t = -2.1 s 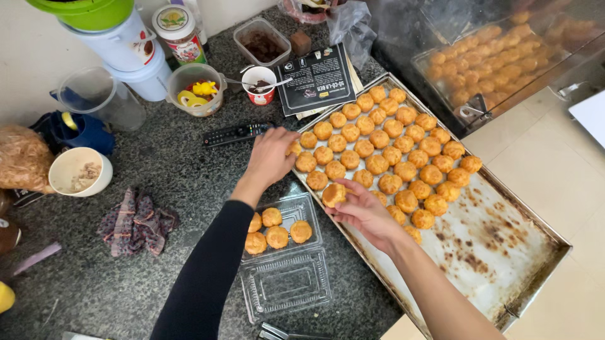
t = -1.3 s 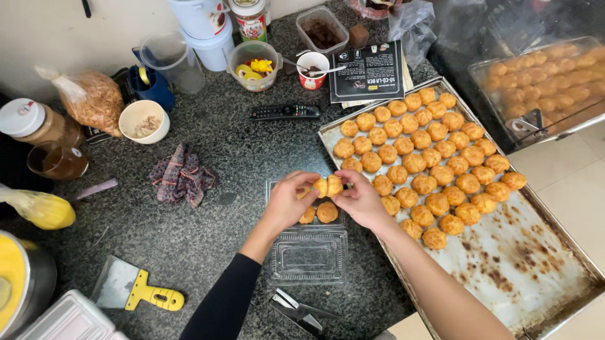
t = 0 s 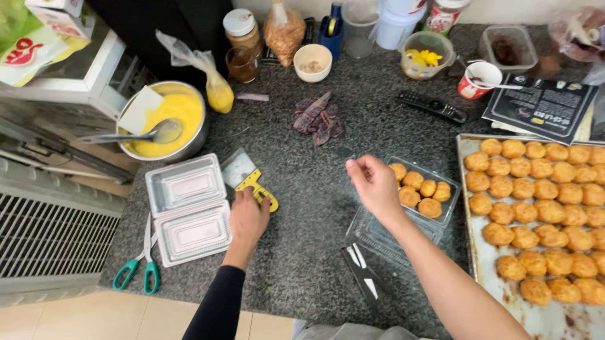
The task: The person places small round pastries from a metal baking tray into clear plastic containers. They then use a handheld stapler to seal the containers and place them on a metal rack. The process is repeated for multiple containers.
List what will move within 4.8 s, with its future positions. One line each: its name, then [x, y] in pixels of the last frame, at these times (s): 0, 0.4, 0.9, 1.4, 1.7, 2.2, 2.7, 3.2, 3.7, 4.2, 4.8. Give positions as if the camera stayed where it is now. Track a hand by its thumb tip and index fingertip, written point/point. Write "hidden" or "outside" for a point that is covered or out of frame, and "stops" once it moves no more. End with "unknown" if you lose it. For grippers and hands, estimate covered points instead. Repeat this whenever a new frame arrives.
clear plastic clamshell container: [405, 212] [405, 212] [405, 212] [405, 212] [395, 224] [353, 238] [352, 245] [351, 275] [355, 301] [359, 307] [361, 306]
black handheld stapler: [364, 275] [364, 275] [386, 311] [512, 337] outside [470, 324] [450, 308] outside outside outside outside
left hand: [268, 197]/[252, 187] [345, 288]/[353, 278] [362, 318]/[386, 303] [419, 326]/[446, 316] [374, 279]/[384, 275] [307, 256]/[314, 251] [341, 244]/[345, 214] [354, 304]/[370, 276] [360, 333]/[378, 312] outside/[379, 322] [361, 339]/[381, 322]
right hand: [348, 164]/[351, 172] [392, 184]/[386, 190] [440, 298]/[419, 298] outside outside [450, 316]/[449, 312] [433, 301]/[439, 289] outside outside outside outside

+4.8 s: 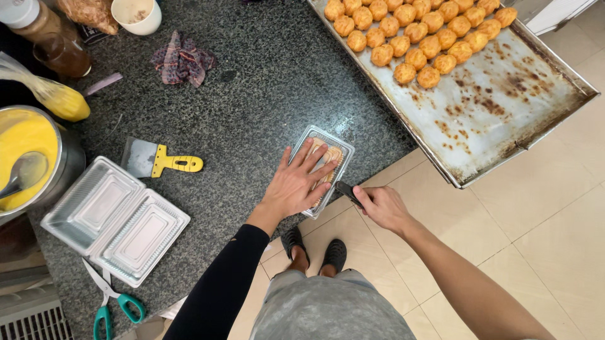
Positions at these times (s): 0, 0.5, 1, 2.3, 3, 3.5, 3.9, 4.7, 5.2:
clear plastic clamshell container: [320, 170] [316, 169] [297, 155] [303, 153] [293, 149] [282, 175] [282, 181] [280, 184] [276, 182]
black handheld stapler: [351, 195] [354, 192] [387, 173] [341, 196] [375, 189] [376, 165] [366, 184] [338, 190] [335, 194]
left hand: [329, 184]/[335, 161] [324, 179]/[329, 156] [282, 176]/[268, 170] [323, 189]/[326, 196] [303, 191]/[303, 197] [265, 149]/[263, 143] [319, 160]/[318, 159] [327, 175]/[325, 175] [322, 172]/[323, 173]
right hand: [355, 188]/[363, 210] [354, 198]/[363, 211] [371, 184]/[366, 161] [347, 191]/[357, 214] [360, 187]/[357, 184] [364, 168]/[357, 169] [362, 191]/[371, 193] [343, 186]/[359, 207] [340, 193]/[353, 214]

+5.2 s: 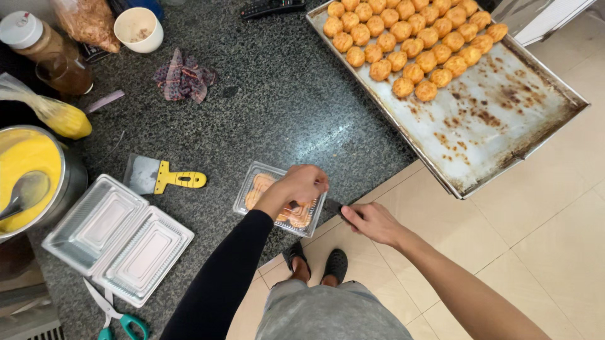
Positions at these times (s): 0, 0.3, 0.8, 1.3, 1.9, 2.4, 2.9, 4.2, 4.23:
clear plastic clamshell container: [280, 198] [264, 199] [192, 218] outside hidden hidden hidden hidden hidden
black handheld stapler: [338, 209] [338, 179] [282, 167] hidden hidden hidden hidden hidden hidden
left hand: [325, 188]/[326, 188] [284, 183]/[270, 166] [193, 196]/[185, 199] outside unknown
right hand: [344, 209]/[357, 228] [340, 186]/[349, 190] [269, 175]/[279, 153] outside/[97, 329] outside unknown

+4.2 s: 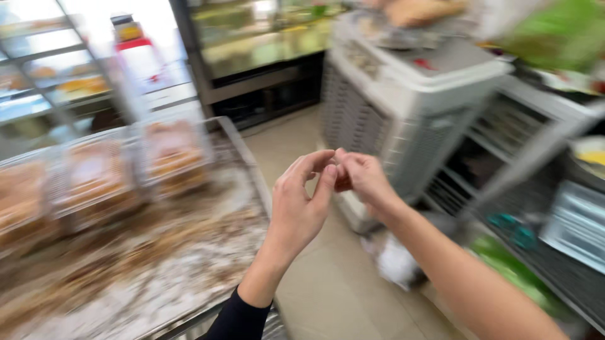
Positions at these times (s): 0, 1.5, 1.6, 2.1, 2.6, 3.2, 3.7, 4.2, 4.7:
clear plastic clamshell container: [579, 225] [579, 225] [579, 225] [557, 206] outside outside outside outside outside
left hand: [333, 170]/[330, 154] [523, 252]/[521, 247] [525, 251]/[522, 248] [562, 231]/[560, 227] outside outside outside outside outside
right hand: [338, 150]/[333, 169] outside outside [577, 257]/[572, 248] [577, 256]/[577, 240] outside outside outside outside

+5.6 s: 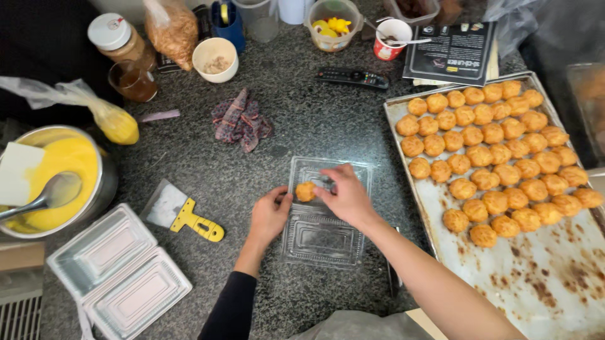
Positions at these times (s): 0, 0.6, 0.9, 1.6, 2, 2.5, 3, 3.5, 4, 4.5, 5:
small round golden pastry: [420, 168] [420, 175] [411, 159] [329, 181] [327, 180] [324, 188] [322, 191] [324, 190] [318, 187] [322, 191] [323, 190]
small round golden pastry: [441, 171] [441, 171] [441, 171] [441, 171] [441, 171] [441, 171] [441, 171] [435, 178] [351, 178] [344, 187] [353, 191]
left hand: [289, 195]/[285, 188] [355, 171]/[352, 161] [339, 174]/[338, 163] [288, 189]/[291, 181] [292, 189]/[295, 179] [301, 202]/[305, 183] [326, 192]/[326, 174] [344, 189]/[344, 175] [325, 194]/[321, 176] [329, 200]/[327, 181] [332, 187]/[328, 171]
right hand: [317, 190]/[323, 173] [419, 185]/[427, 168] [405, 168]/[420, 146] [323, 193]/[326, 173] [320, 193]/[325, 172] [319, 199]/[323, 176] [363, 192]/[367, 170] [432, 189]/[441, 168] [349, 189]/[353, 164] [349, 191]/[351, 170] [410, 157]/[421, 140]

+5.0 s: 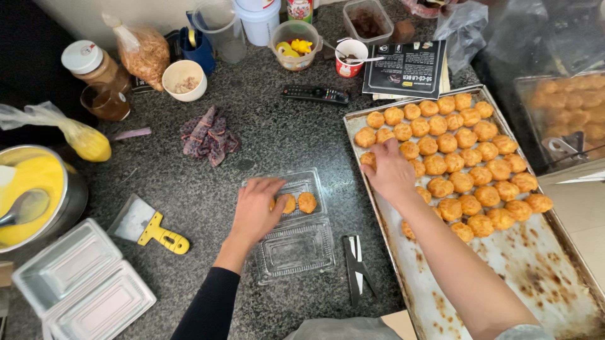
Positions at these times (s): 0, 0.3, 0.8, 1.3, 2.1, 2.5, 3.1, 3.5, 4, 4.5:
clear plastic clamshell container: [289, 225] [289, 225] [289, 225] [289, 225] [289, 225] [289, 225] [289, 225] [289, 225] [290, 238] [310, 231]
small round golden pastry: [369, 160] [365, 155] [264, 185] [258, 198] stops
small round golden pastry: [365, 137] [365, 137] [365, 137] [365, 137] [367, 140] [359, 138] [277, 184] [273, 194] [287, 194] [304, 194]
left hand: [286, 198]/[283, 182] [261, 206]/[259, 192] [260, 227]/[258, 210] [239, 220]/[237, 204] [301, 188]/[300, 174] [277, 203]/[277, 193] [281, 218]/[278, 209] [277, 226]/[275, 215] [309, 213]/[312, 202] [368, 188]/[372, 178]
right hand: [364, 166]/[373, 149] [358, 159]/[371, 143] [254, 190]/[268, 178] [263, 180]/[271, 176] [373, 146]/[375, 123] [357, 141]/[361, 121] [274, 191]/[285, 176] [271, 196]/[279, 190] [401, 179]/[404, 167] [410, 177]/[421, 159]

